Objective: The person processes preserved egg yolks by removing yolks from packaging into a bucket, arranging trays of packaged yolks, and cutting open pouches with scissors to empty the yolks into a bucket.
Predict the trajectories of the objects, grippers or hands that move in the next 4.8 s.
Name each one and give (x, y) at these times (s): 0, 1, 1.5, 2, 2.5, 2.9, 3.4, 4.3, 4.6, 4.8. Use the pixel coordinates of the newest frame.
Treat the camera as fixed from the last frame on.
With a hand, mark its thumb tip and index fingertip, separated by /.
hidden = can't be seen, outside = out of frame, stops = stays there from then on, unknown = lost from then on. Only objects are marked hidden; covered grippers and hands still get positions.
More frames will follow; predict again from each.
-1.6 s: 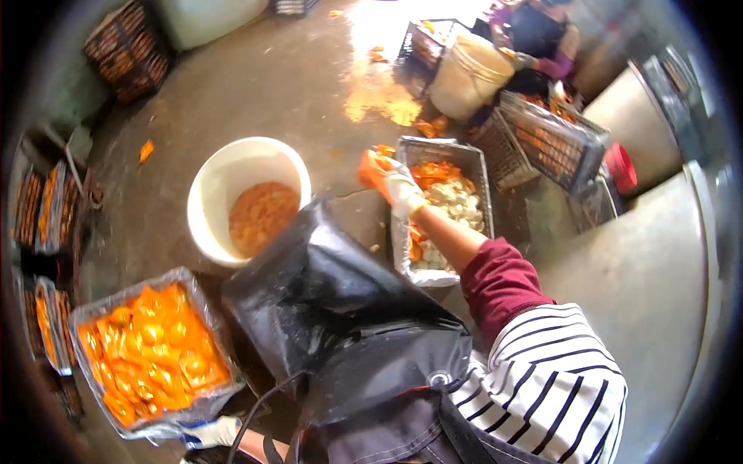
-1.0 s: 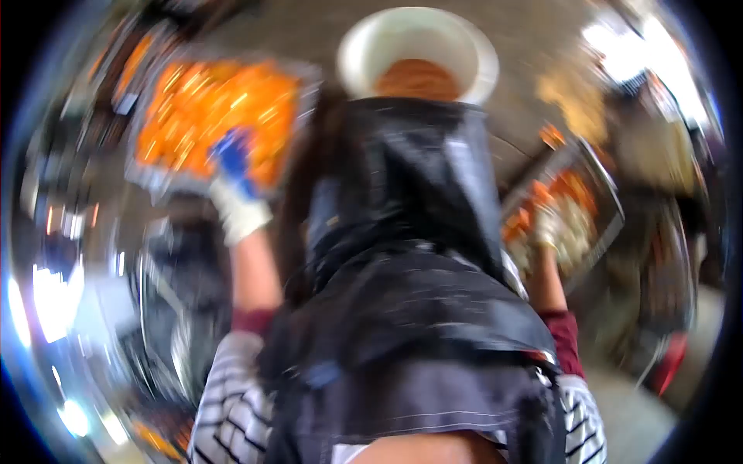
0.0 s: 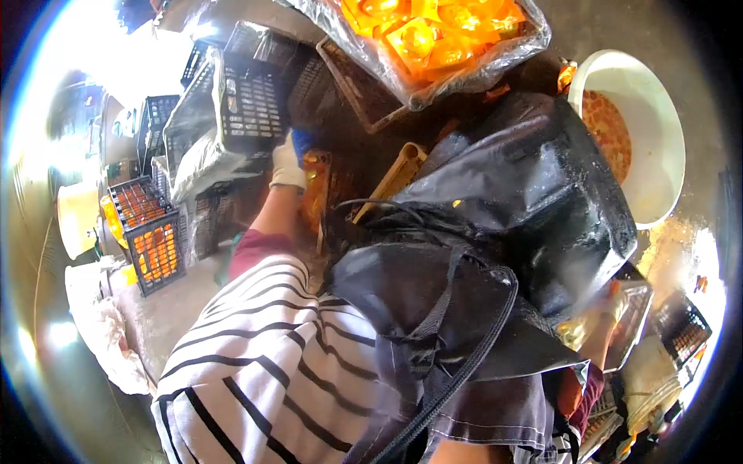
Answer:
red-handled scissors: hidden hidden hidden hidden hidden hidden (560, 397) (640, 392) (669, 197) (629, 81)
left hand: (294, 127)/(305, 140) (293, 225)/(288, 212) (301, 223)/(296, 222) (301, 228)/(298, 227) (294, 201)/(302, 204) (329, 136)/(333, 134) (429, 79)/(433, 76) (559, 78)/(568, 56) (681, 159)/(688, 140) (647, 30)/(667, 68)
right hand: (616, 281)/(610, 287) (662, 238)/(661, 235) (633, 159)/(632, 150) (648, 198)/(647, 208) (654, 206)/(654, 213) (639, 320)/(641, 316) (563, 357)/(567, 357) (645, 418)/(652, 400) (707, 246)/(693, 209) (674, 187)/(691, 161)

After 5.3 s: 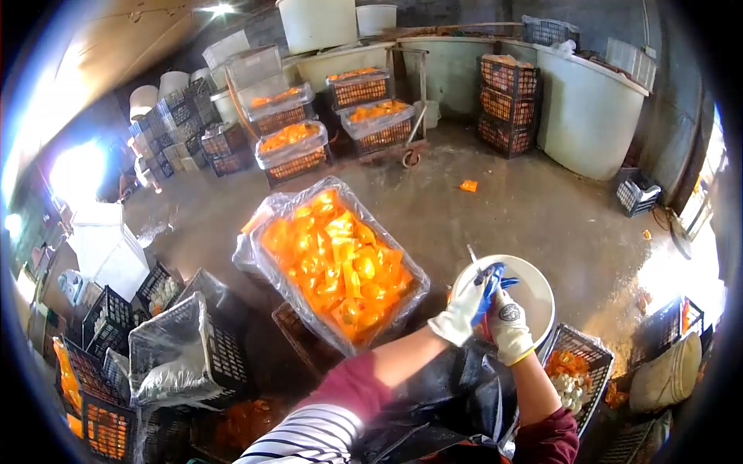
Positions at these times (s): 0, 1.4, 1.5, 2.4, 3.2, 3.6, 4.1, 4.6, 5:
red-handled scissors: (481, 274) (514, 305) (515, 303) (511, 307) (500, 307) (496, 317) (499, 310) stops
orange egg yolk pouch: hidden hidden (366, 274) (415, 239) (469, 262) (474, 272) (480, 270) (483, 271) (492, 275)
left hand: (496, 271)/(503, 267) (385, 279)/(369, 259) (389, 290)/(376, 271) (427, 246)/(422, 239) (470, 255)/(477, 259) (467, 261)/(474, 260) (473, 265)/(476, 267) (478, 265)/(483, 272) (497, 281)/(492, 283)
right hand: (487, 309)/(494, 276) (509, 308)/(510, 300) (512, 307)/(512, 299) (506, 309)/(504, 306) (496, 310)/(497, 302) (490, 317)/(494, 310) (494, 311)/(495, 309) stops

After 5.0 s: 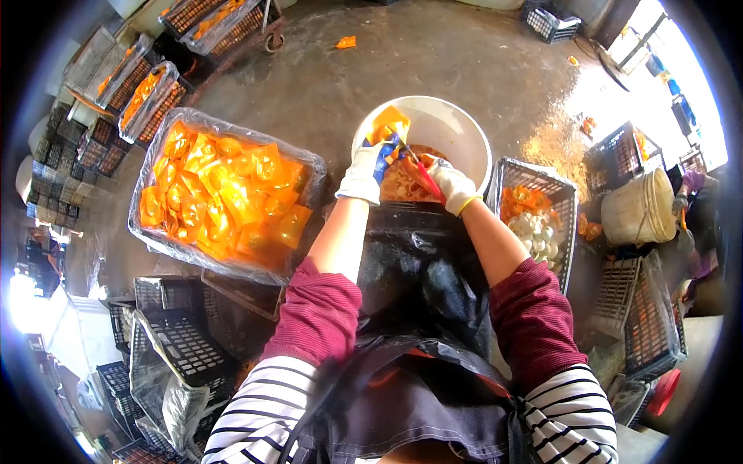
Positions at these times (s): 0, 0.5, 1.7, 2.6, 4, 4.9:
red-handled scissors: (417, 164) (418, 163) (416, 166) (416, 169) (451, 159) (448, 155)
orange egg yolk pouch: (389, 128) (392, 130) (394, 135) (398, 140) hidden hidden
left hand: (396, 132)/(393, 136) (399, 145)/(393, 140) (373, 154)/(372, 152) (386, 131)/(388, 136) (220, 175)/(186, 178) (230, 160)/(222, 157)
right hand: (409, 170)/(416, 165) (407, 165)/(412, 169) (404, 170)/(408, 166) (406, 173)/(407, 174) (469, 132)/(449, 133) (448, 144)/(435, 144)

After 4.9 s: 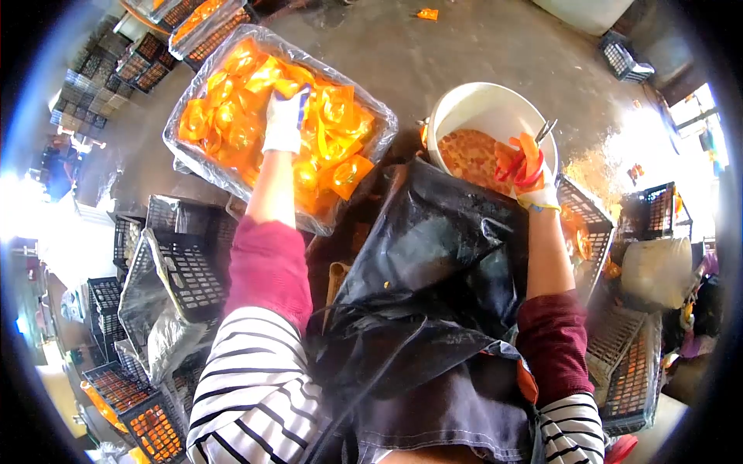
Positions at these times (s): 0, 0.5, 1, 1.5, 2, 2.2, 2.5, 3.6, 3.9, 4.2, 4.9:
red-handled scissors: (526, 153) (527, 153) (519, 153) (513, 154) (506, 159) (511, 150) (543, 148) (501, 157) (491, 153) stops
orange egg yolk pouch: (282, 81) (320, 91) (311, 85) (254, 111) (323, 75) (391, 66) (479, 102) (443, 92) (465, 92) (474, 99) (476, 102)
orange egg yolk pouch: hidden (367, 110) (349, 101) (290, 115) (362, 88) (431, 85) (518, 129) (468, 166) stops
left hand: (306, 88)/(293, 84) (300, 79)/(320, 76) (298, 74)/(322, 68) (240, 105)/(248, 98) (305, 68)/(328, 57) (377, 58)/(397, 50) (481, 91)/(483, 88) (439, 94)/(437, 96) (455, 93)/(447, 94) (461, 101)/(455, 103) (463, 111)/(463, 114)
right hand: (531, 143)/(516, 139) (528, 150)/(512, 145) (522, 152)/(509, 143) (513, 148)/(500, 143) (511, 151)/(503, 141) (513, 142)/(495, 132) (537, 145)/(524, 132) (491, 150)/(490, 139) (482, 152)/(480, 146) (484, 148)/(481, 146) (489, 149)/(487, 147)

